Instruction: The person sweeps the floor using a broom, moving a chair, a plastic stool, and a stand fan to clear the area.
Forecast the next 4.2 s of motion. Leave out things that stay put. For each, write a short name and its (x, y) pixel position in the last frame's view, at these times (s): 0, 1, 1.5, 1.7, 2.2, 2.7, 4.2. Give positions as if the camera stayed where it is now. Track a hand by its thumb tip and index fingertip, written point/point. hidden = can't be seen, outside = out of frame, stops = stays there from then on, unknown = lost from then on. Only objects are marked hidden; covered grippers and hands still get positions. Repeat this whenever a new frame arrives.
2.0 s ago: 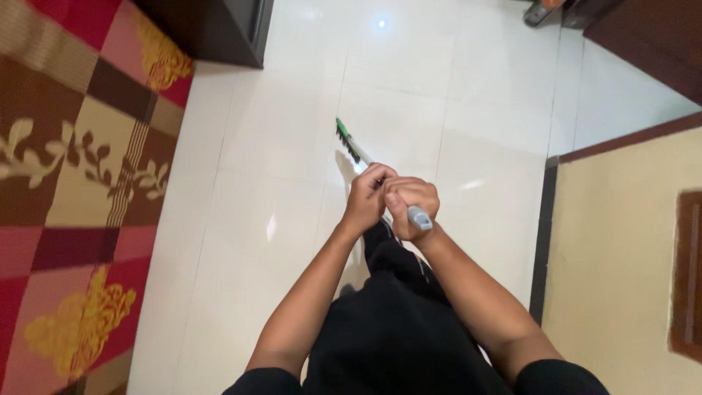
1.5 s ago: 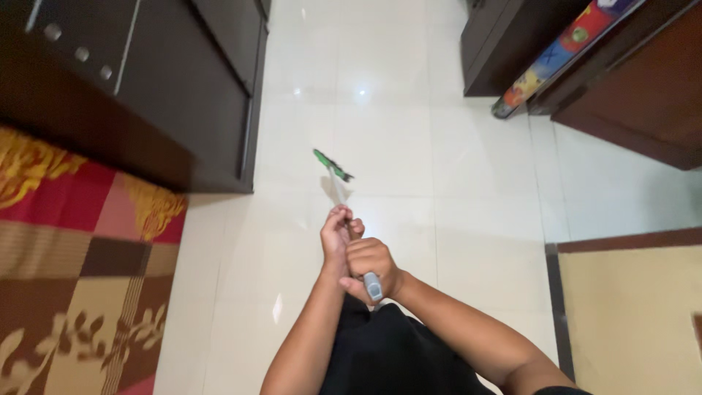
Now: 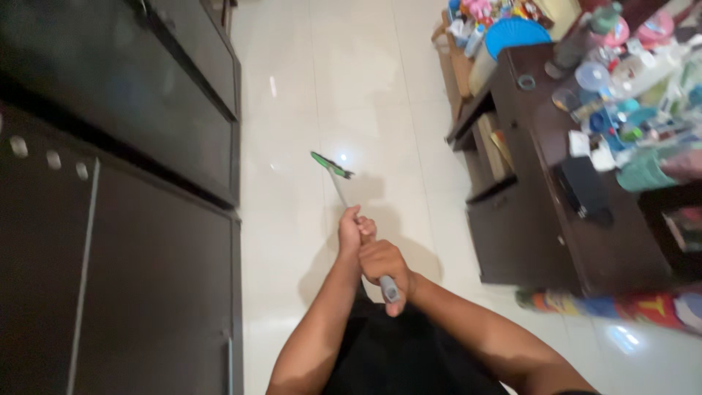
green broom with black bristles: (344, 203) outside outside outside outside outside outside
left hand: (356, 206)/(355, 222) outside outside outside outside outside outside
right hand: (400, 314)/(387, 280) outside outside outside outside outside outside

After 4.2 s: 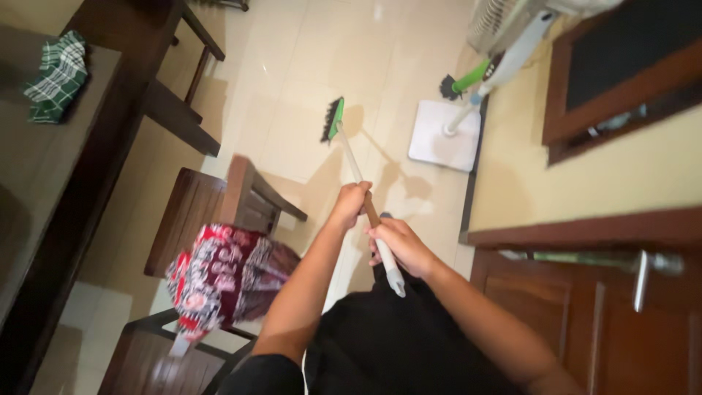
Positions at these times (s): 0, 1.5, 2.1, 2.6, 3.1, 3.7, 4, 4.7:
green broom with black bristles: (356, 176) outside outside outside outside outside outside outside
wooden chair with slatted back: (203, 49) (203, 49) (203, 49) (203, 49) (203, 49) (203, 49) (203, 49) (123, 20)
left hand: (368, 183)/(368, 194) outside outside outside outside outside outside outside
right hand: (375, 229)/(366, 231) outside outside outside outside outside outside outside

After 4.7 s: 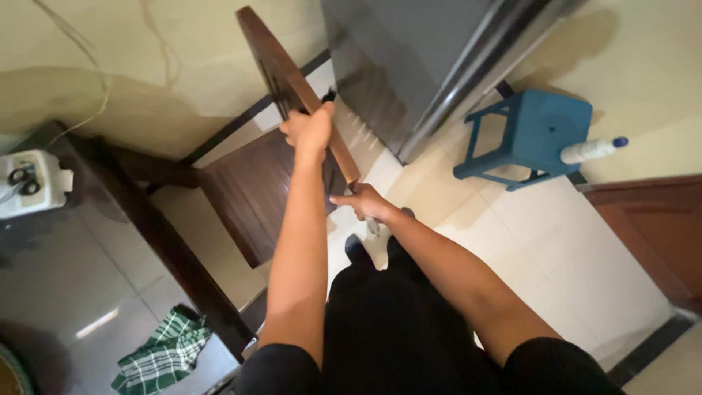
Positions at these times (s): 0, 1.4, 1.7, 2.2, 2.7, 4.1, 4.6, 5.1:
green broom with black bristles: (349, 181) (344, 159) (379, 181) (403, 226) (369, 184) (371, 230) (419, 298) (434, 235)
wooden chair with slatted back: (274, 165) (249, 183) (275, 184) stops
left hand: (331, 107)/(297, 111) (308, 123)/(286, 103) (380, 167)/(380, 157) (387, 231)/(390, 227) (362, 245)/(365, 242) (346, 239)/(348, 238) (407, 265)/(409, 266) (416, 250)/(419, 249)
right hand: (334, 202)/(348, 192) (357, 190)/(356, 187) (393, 209)/(391, 212) (411, 276)/(404, 274) (369, 224)/(365, 228) (368, 273)/(364, 275) (400, 340)/(396, 338) (415, 284)/(409, 285)

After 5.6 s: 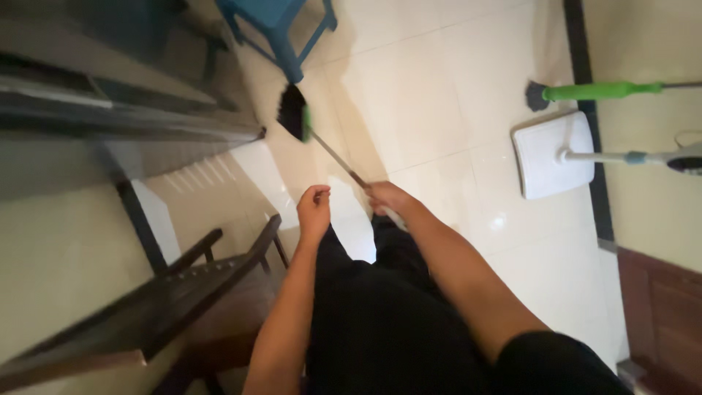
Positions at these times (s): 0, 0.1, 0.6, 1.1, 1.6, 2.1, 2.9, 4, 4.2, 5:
green broom with black bristles: (338, 160) (359, 166) (358, 153) (348, 136) (400, 187) (383, 118) outside outside outside (408, 100)
left hand: (325, 190)/(327, 187) (333, 177)/(335, 174) (332, 164)/(335, 162) (318, 178)/(321, 175) (373, 156)/(376, 154) (362, 123)/(366, 122) (368, 49)/(372, 45) outside outside (417, 37)/(420, 41)
right hand: (366, 189)/(365, 193) (383, 196)/(386, 205) (366, 208)/(365, 203) (361, 168)/(360, 176) (397, 232)/(396, 235) (384, 174)/(379, 175) (383, 26)/(383, 32) (397, 24)/(390, 40) (374, 39)/(368, 50) (376, 133)/(370, 136)

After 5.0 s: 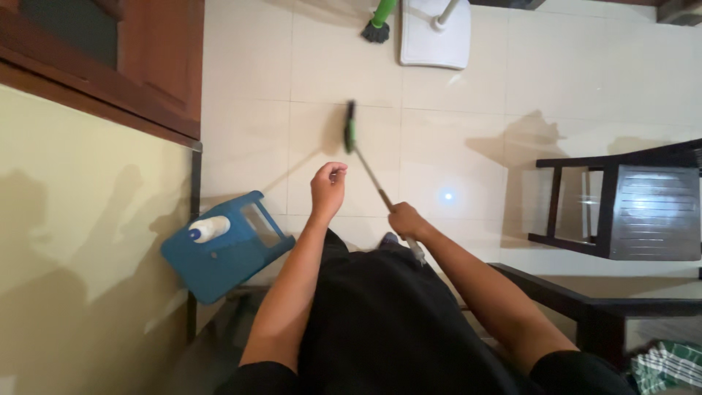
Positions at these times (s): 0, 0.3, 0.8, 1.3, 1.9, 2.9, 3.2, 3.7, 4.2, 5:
green broom with black bristles: (373, 179) (344, 195) (396, 190) (426, 170) (321, 160) (350, 110) (307, 121) (407, 97) (478, 91) (256, 33)
left hand: (342, 170)/(345, 168) (354, 181)/(356, 178) (376, 196)/(377, 195) (391, 185)/(393, 183) (324, 146)/(327, 143) (342, 107)/(345, 106) (333, 109)/(336, 108) (390, 78)/(392, 77) (427, 57)/(429, 58) (252, 40)/(254, 40)
right hand: (394, 216)/(392, 220) (374, 217)/(373, 221) (427, 221)/(427, 222) (452, 209)/(450, 215) (341, 190)/(343, 192) (379, 147)/(377, 154) (330, 143)/(337, 157) (429, 128)/(433, 136) (489, 126)/(486, 135) (283, 55)/(289, 65)

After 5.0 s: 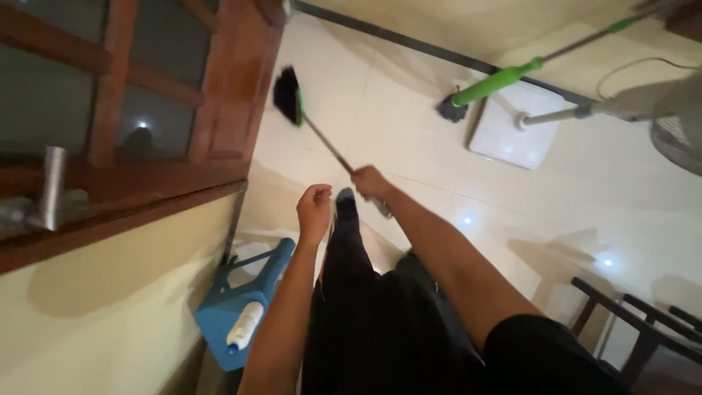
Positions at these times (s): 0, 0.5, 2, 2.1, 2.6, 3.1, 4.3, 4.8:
green broom with black bristles: (330, 147) (369, 105) (389, 149) (404, 169) (476, 247) (398, 220) (503, 280) (463, 259)
left hand: (327, 190)/(329, 187) (329, 166)/(333, 164) (368, 152)/(372, 152) (385, 152)/(389, 152) (437, 185)/(439, 187) (445, 204)/(448, 207) (515, 255)/(518, 258) (513, 248)/(513, 249)
right hand: (352, 176)/(355, 187) (383, 135)/(385, 142) (392, 183)/(386, 190) (408, 206)/(402, 213) (436, 269)/(433, 274) (394, 263)/(389, 258) (494, 322)/(487, 311) (457, 297)/(453, 303)

